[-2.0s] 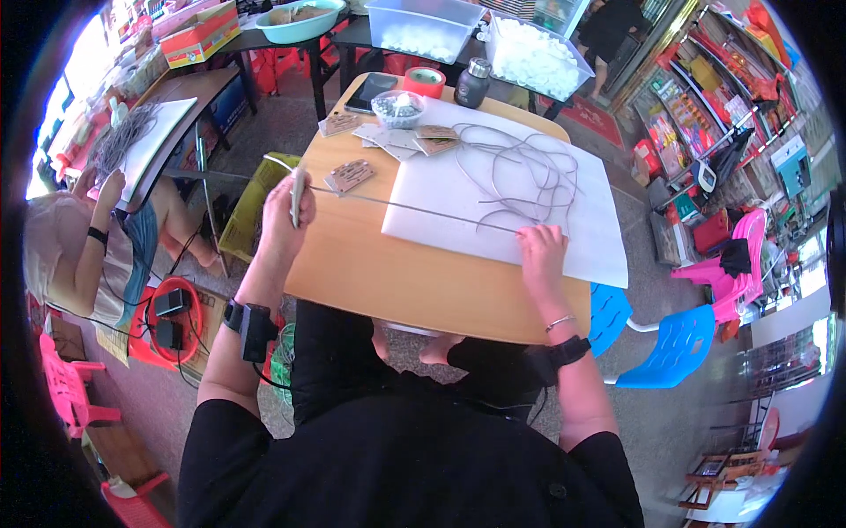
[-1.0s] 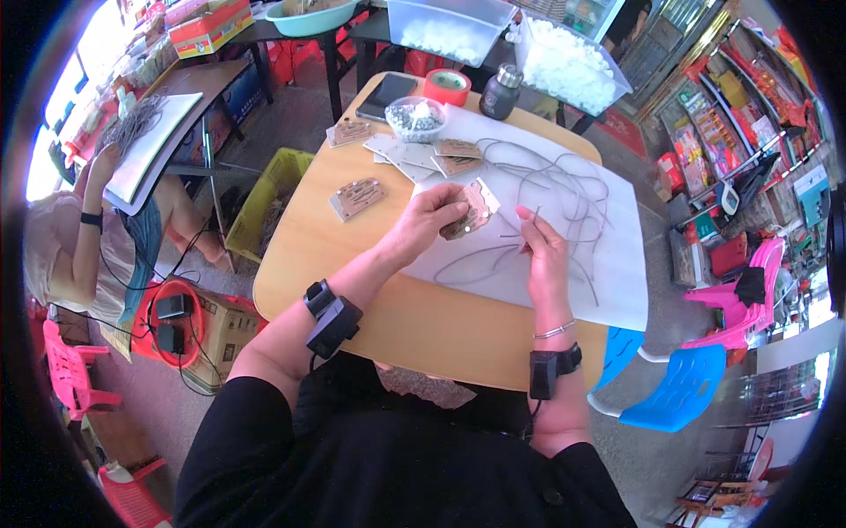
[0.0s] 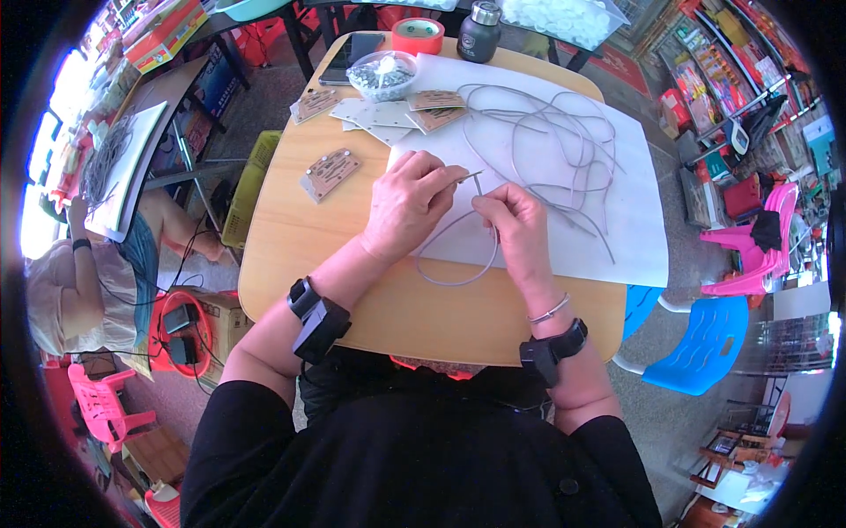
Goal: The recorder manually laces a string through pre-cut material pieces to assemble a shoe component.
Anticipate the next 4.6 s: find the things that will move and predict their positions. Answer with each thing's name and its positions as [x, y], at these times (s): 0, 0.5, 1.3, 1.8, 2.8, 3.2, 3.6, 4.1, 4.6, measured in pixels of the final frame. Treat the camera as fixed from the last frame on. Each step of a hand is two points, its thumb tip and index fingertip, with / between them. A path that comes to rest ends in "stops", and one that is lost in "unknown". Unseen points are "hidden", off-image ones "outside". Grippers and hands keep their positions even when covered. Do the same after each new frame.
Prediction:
stack of brown perforated material pieces: [460, 180] [463, 180] [461, 182] [463, 182] [457, 194] [457, 197] [458, 202] [461, 200] [447, 199]
gray lacing string: [449, 284] [454, 283] [459, 291] [459, 296] [492, 315] [483, 312] [483, 312] [480, 313] [506, 202]
left hand: [449, 187]/[461, 173] [451, 186]/[461, 172] [451, 188]/[461, 174] [451, 189]/[462, 173] [455, 197]/[463, 183] [457, 194]/[462, 184] [457, 197]/[459, 187] [464, 206]/[471, 195] [444, 201]/[452, 192]
right hand: [480, 201]/[484, 213] [490, 195]/[484, 209] [487, 195]/[483, 207] [489, 195]/[483, 211] [488, 199]/[487, 209] [487, 193]/[492, 198] [487, 201]/[490, 198] [482, 196]/[487, 194] [551, 173]/[543, 173]

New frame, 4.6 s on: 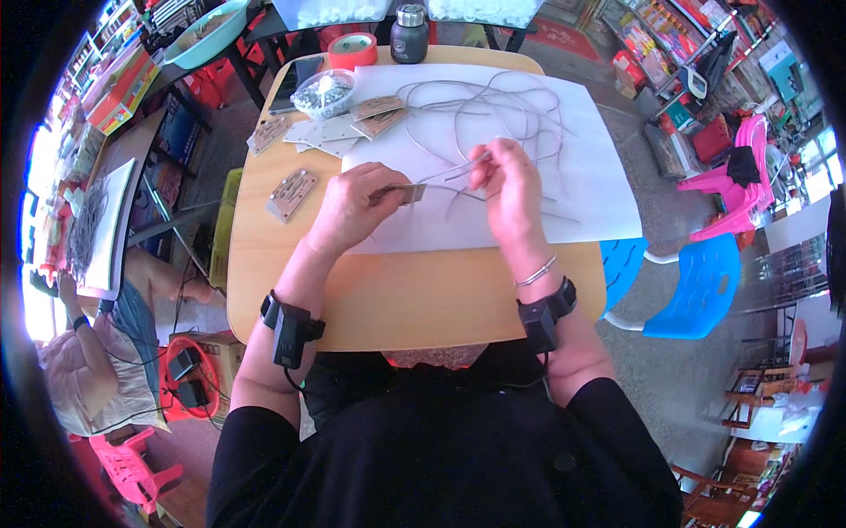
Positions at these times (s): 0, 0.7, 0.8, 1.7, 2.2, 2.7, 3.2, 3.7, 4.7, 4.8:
stack of brown perforated material pieces: [400, 194] [408, 189] [411, 190] [394, 177] [389, 242] [408, 238] [448, 220] [430, 209] [427, 194] [428, 195]
gray lacing string: [456, 185] [493, 188] [495, 196] [525, 187] [525, 213] [501, 246] [484, 262] [467, 267] [478, 265] [481, 264]
left hand: [399, 196]/[404, 187] [401, 189]/[411, 183] [405, 192]/[414, 186] [390, 178]/[395, 172] [388, 236]/[395, 228] [399, 224]/[408, 217] [437, 202]/[444, 203] [424, 195]/[429, 193] [402, 185]/[422, 187] [404, 183]/[422, 188]
right hand: [492, 147]/[485, 150] [578, 212]/[580, 209] [570, 215]/[573, 213] [620, 211]/[619, 208] [626, 199]/[623, 195] [566, 190]/[547, 175] [478, 189]/[476, 188] [446, 184]/[441, 188] [481, 181]/[469, 180] [471, 183]/[454, 178]

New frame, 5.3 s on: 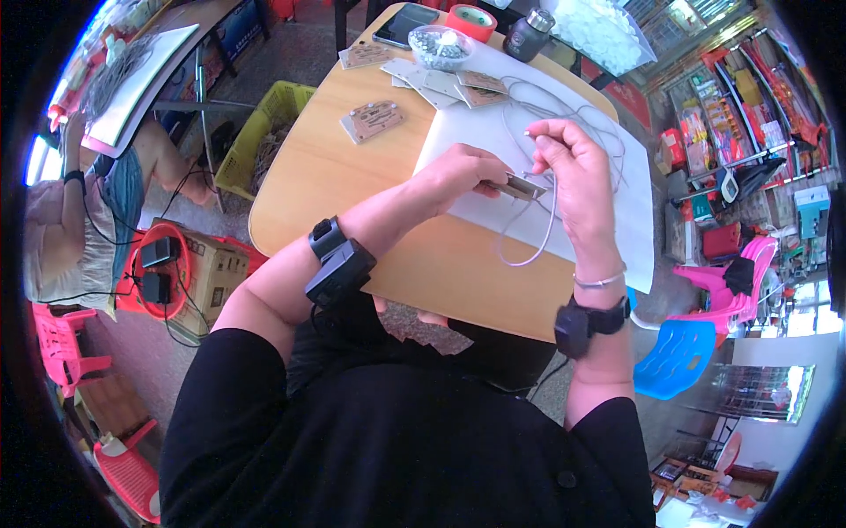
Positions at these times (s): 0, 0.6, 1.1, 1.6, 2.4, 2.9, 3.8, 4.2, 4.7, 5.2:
stack of brown perforated material pieces: [513, 187] [505, 195] [512, 203] [513, 202] [512, 202] [511, 199] [511, 208] [510, 208] [508, 205] [508, 198]
gray lacing string: [520, 264] [529, 245] [522, 258] [512, 254] [506, 260] [505, 258] [504, 260] [504, 271] [500, 257] [501, 253]
left hand: [503, 172]/[507, 178] [497, 174]/[497, 186] [496, 187]/[499, 191] [495, 180]/[498, 189] [495, 184]/[499, 190] [491, 181]/[497, 188] [495, 187]/[497, 193] [495, 187]/[497, 196] [491, 183]/[495, 191] [490, 176]/[495, 185]
right hand: [541, 139]/[529, 131] [521, 178]/[511, 170] [518, 188]/[510, 188] [517, 181]/[511, 182] [514, 187]/[508, 187] [522, 185]/[516, 184] [519, 188]/[512, 185] [515, 188]/[513, 185] [515, 187]/[507, 189] [526, 183]/[512, 178]

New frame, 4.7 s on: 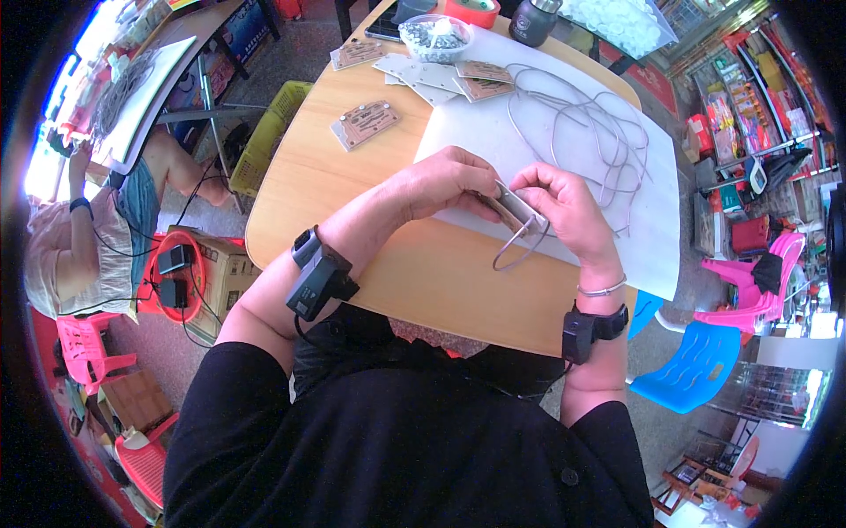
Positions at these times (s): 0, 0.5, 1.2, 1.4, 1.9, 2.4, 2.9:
stack of brown perforated material pieces: [513, 210] [512, 202] [512, 199] [511, 194] [513, 182] [502, 182] [526, 209]
gray lacing string: [504, 268] [504, 263] [512, 271] [509, 261] [519, 241] [503, 220] [534, 166]
left hand: [493, 186]/[500, 193] [493, 178]/[500, 187] [500, 180]/[512, 181] [498, 178]/[510, 182] [494, 156]/[509, 159] [514, 161]/[523, 165] [519, 184]/[525, 185]
right hand: [520, 190]/[512, 192] [531, 186]/[516, 180] [532, 184]/[528, 174] [540, 176]/[536, 169] [552, 218]/[557, 201] [504, 183]/[506, 176] [576, 63]/[564, 65]

